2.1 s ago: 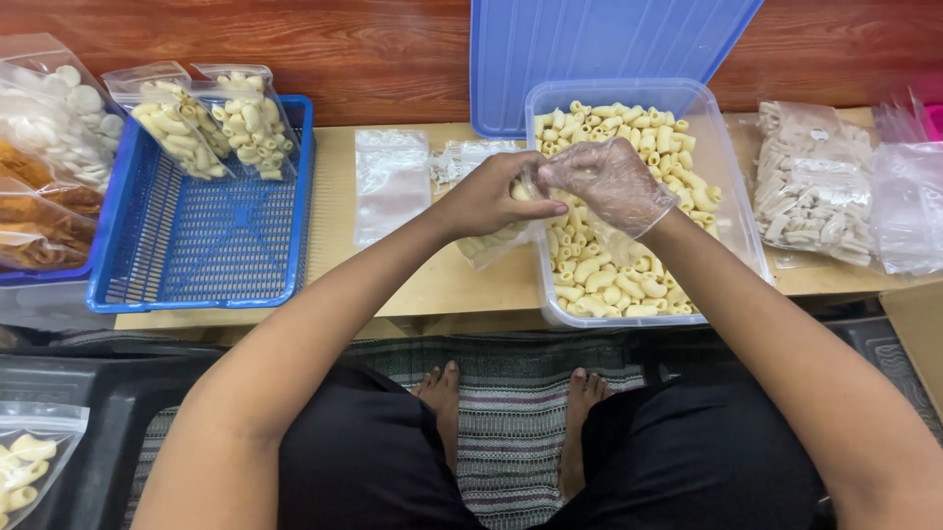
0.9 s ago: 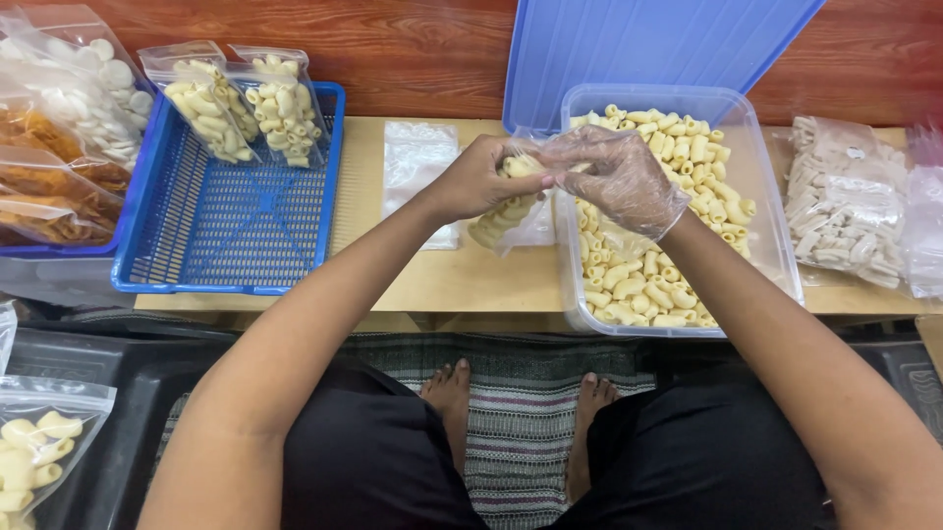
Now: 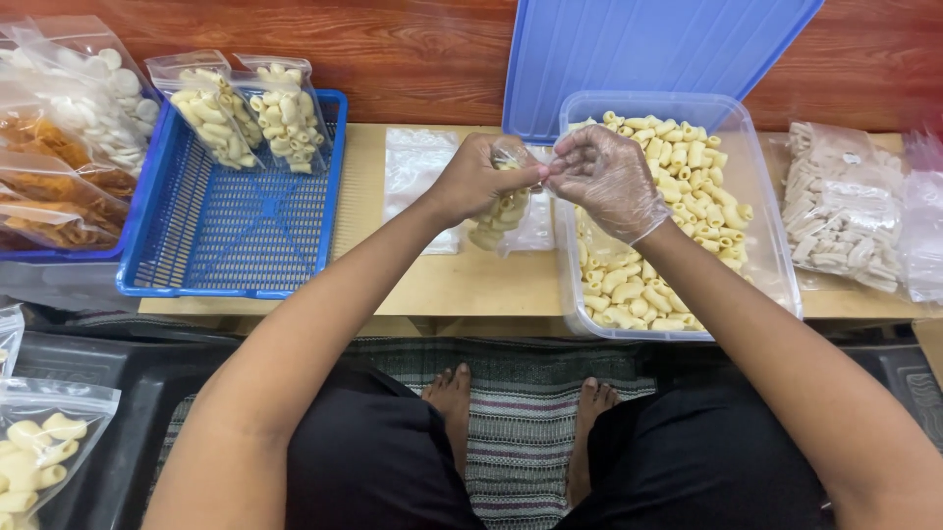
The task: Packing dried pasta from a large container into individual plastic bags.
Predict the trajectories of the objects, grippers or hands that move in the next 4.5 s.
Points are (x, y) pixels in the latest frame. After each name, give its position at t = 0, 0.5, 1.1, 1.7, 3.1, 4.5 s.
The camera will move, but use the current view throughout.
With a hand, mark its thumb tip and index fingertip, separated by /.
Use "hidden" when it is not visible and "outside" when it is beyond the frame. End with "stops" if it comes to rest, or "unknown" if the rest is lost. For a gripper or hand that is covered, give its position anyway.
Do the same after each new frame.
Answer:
clear zip bag of pasta: (504, 200) (509, 199) (504, 198) (508, 201) (524, 197) (517, 208)
left hand: (546, 176)/(541, 172) (543, 171)/(542, 168) (541, 178)/(541, 163) (542, 172)/(543, 167) (539, 161)/(538, 147) (541, 188)/(537, 180)
right hand: (548, 182)/(556, 149) (554, 171)/(560, 142) (536, 172)/(545, 140) (542, 169)/(552, 144) (559, 161)/(567, 140) (546, 190)/(545, 167)

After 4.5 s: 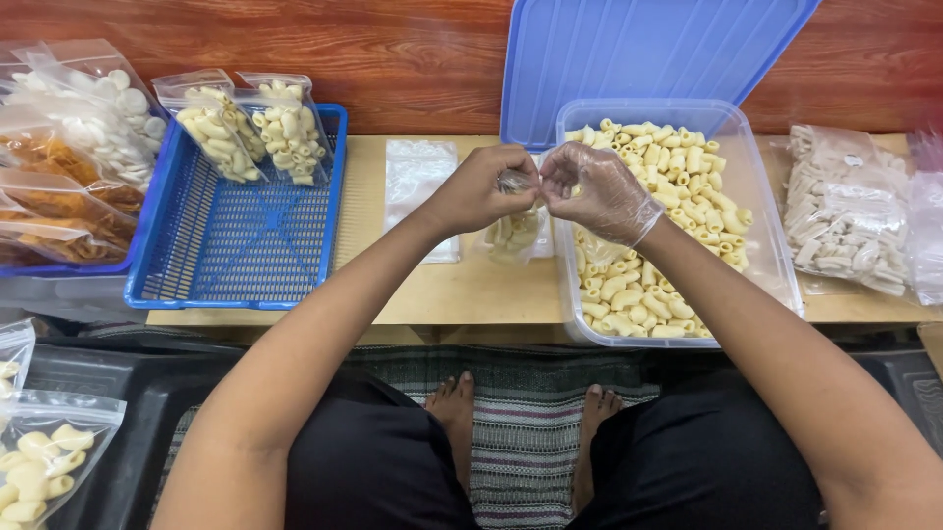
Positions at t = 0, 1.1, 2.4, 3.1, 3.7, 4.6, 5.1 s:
clear zip bag of pasta: (514, 216) (530, 197) (544, 201) (551, 203) (551, 206) (567, 202) (585, 197)
left hand: (537, 196)/(533, 189) (571, 219)/(540, 154) (573, 232)/(554, 164) (575, 238)/(562, 172) (573, 243)/(569, 178) (590, 238)/(581, 169) (601, 233)/(587, 172)
right hand: (543, 198)/(541, 176) (587, 141)/(586, 158) (582, 171)/(596, 147) (573, 196)/(571, 181) (564, 208)/(564, 197) (582, 194)/(577, 218) (608, 175)/(599, 179)

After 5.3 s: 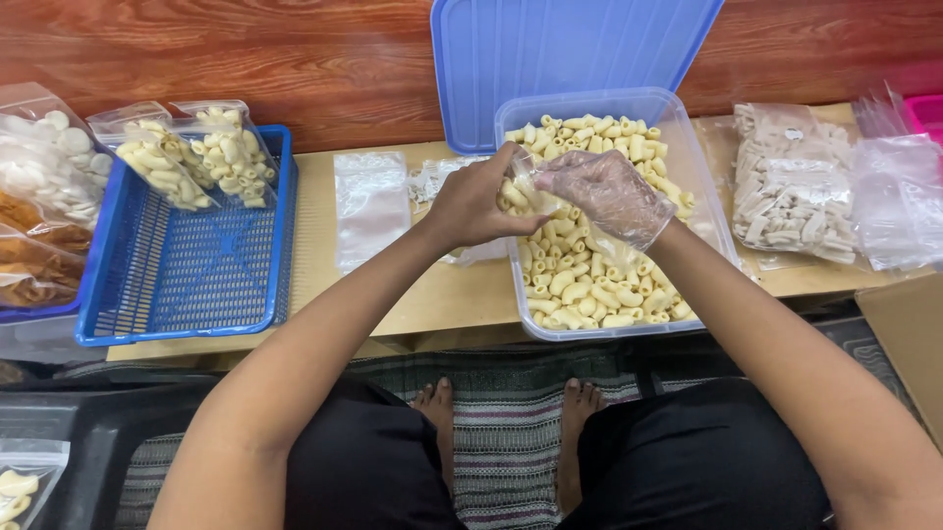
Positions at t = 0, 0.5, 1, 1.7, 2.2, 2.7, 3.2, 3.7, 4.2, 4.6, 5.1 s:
clear zip bag of pasta: (522, 193) (522, 202) (518, 195) (496, 229) (494, 228) (482, 223) (467, 220) (474, 228) (457, 227) (465, 213) (458, 221)
left hand: (547, 228)/(526, 169) (545, 237)/(532, 176) (548, 225)/(525, 172) (545, 194)/(534, 182) (540, 182)/(536, 180) (527, 175)/(526, 161) (495, 164)/(495, 139) (493, 183)/(490, 168) (476, 180)/(474, 172) (452, 171)/(453, 163) (451, 174)/(447, 182)
right hand: (532, 181)/(531, 184) (527, 201)/(523, 210) (541, 180)/(540, 177) (532, 205)/(530, 192) (545, 191)/(540, 178) (528, 188)/(530, 169) (507, 189)/(514, 157) (492, 177)/(501, 146) (479, 175)/(483, 147) (487, 164)/(492, 140) (466, 182)/(468, 160)

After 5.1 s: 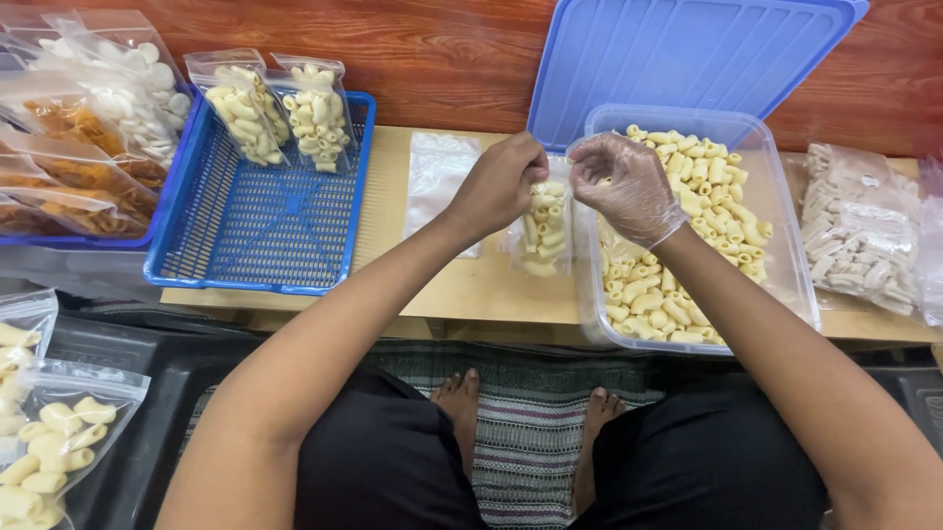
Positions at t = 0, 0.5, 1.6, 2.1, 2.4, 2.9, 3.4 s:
clear zip bag of pasta: (545, 216) (535, 217) (540, 206) (532, 205) (535, 199) (524, 196) (509, 191)
left hand: (547, 168)/(541, 176) (545, 171)/(539, 175) (538, 167)/(538, 166) (537, 167)/(535, 168) (538, 161)/(541, 139) (557, 184)/(535, 125) (550, 193)/(535, 184)
right hand: (563, 179)/(570, 157) (539, 173)/(546, 156) (549, 175)/(557, 156) (545, 174)/(552, 151) (548, 168)/(554, 150) (551, 158)/(555, 141) (536, 159)/(543, 143)

